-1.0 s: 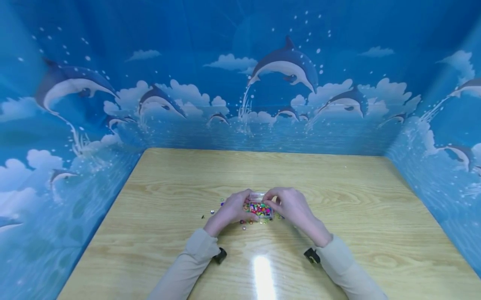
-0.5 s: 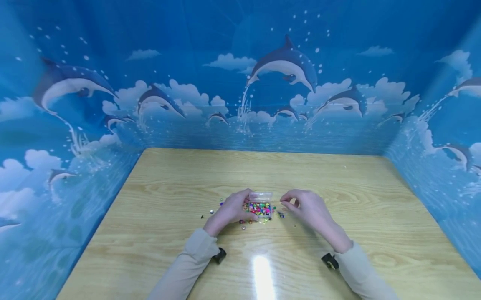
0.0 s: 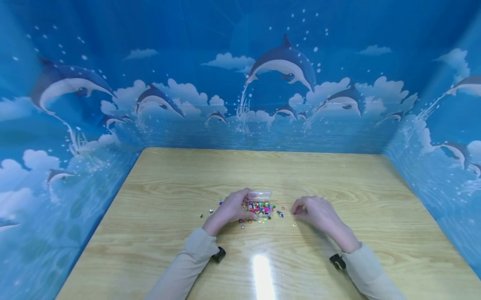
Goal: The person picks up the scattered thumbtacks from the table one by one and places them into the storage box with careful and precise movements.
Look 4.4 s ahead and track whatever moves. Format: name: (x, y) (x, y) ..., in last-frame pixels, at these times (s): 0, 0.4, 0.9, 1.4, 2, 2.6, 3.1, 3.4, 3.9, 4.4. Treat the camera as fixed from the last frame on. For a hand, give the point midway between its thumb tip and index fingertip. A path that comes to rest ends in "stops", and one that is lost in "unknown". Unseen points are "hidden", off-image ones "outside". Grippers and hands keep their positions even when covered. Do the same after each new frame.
small metallic thumbtack: (294, 212) (296, 213) (278, 201) hidden hidden hidden hidden hidden hidden hidden
small colored thumbtack: hidden hidden hidden hidden (295, 211) (293, 211) (273, 208) (266, 205) hidden hidden
right hand: (295, 215) (297, 216) (279, 203) (268, 200) (291, 203) (294, 213) (274, 209) (267, 207) (267, 205) (289, 217)

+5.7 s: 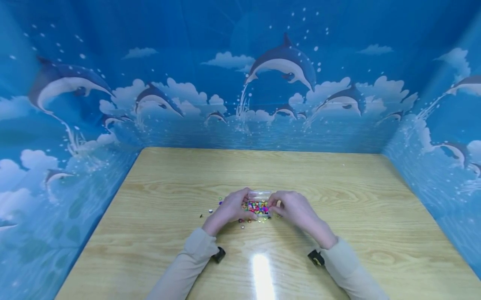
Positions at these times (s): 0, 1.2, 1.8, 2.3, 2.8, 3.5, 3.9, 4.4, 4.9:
pink thumbtack: (282, 207) (282, 207) (281, 208) (276, 205) (264, 204) hidden hidden hidden hidden
blue thumbtack: (281, 214) (281, 214) (281, 214) (281, 214) (281, 214) (281, 214) (281, 213) (270, 204) hidden
right hand: (269, 209) (281, 207) (281, 209) (277, 207) (265, 207) (279, 216) (282, 216) (271, 208) (274, 204)

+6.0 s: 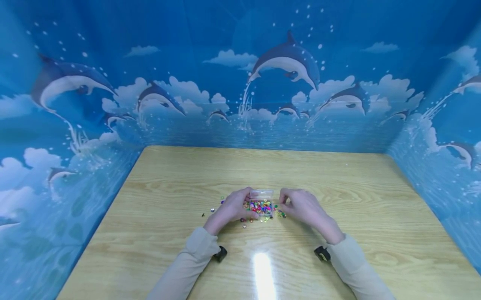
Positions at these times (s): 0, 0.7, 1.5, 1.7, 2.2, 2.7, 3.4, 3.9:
dark green thumbtack: (284, 216) (284, 216) (284, 216) (284, 215) (280, 208) (267, 204) hidden hidden
right hand: (281, 207) (266, 205) (284, 215) (284, 216) (282, 210) (268, 206) (271, 203) (282, 210)

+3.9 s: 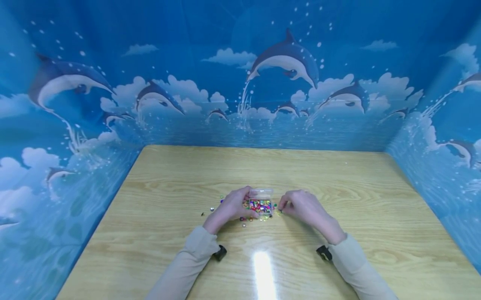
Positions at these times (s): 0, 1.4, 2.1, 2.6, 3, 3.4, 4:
gold thumbtack: (280, 210) (261, 200) hidden hidden hidden hidden hidden
gold thumbtack: (280, 214) (280, 214) (280, 214) (279, 213) (279, 208) (273, 203) (264, 199)
right hand: (281, 209) (261, 201) (275, 207) (279, 214) (279, 210) (273, 205) (264, 201)

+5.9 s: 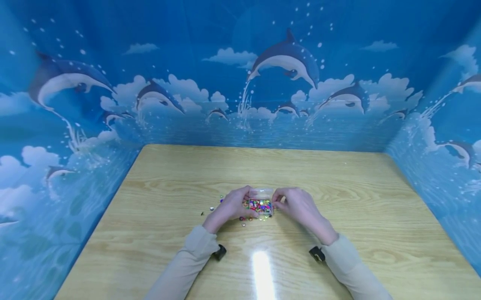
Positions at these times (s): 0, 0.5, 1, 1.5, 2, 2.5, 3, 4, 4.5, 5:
shiny colored thumbtack: hidden hidden (277, 207) (275, 207) (277, 204) (265, 198) hidden hidden hidden hidden
green thumbtack: (275, 205) (275, 205) (275, 205) (275, 205) (275, 205) hidden hidden (275, 206) (273, 201) (264, 198)

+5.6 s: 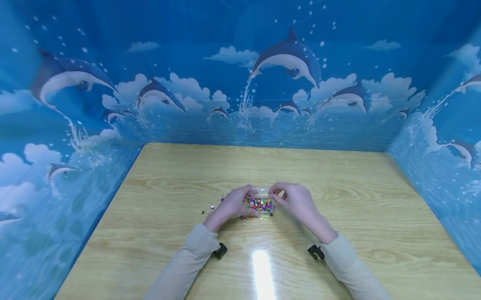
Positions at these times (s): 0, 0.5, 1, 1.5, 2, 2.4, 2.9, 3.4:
red thumbtack: hidden (276, 207) (276, 207) (276, 207) (276, 207) (275, 206) (279, 205) (269, 198)
right hand: (269, 196) (275, 204) (273, 208) (274, 210) (280, 206) (275, 206) (282, 206) (269, 200)

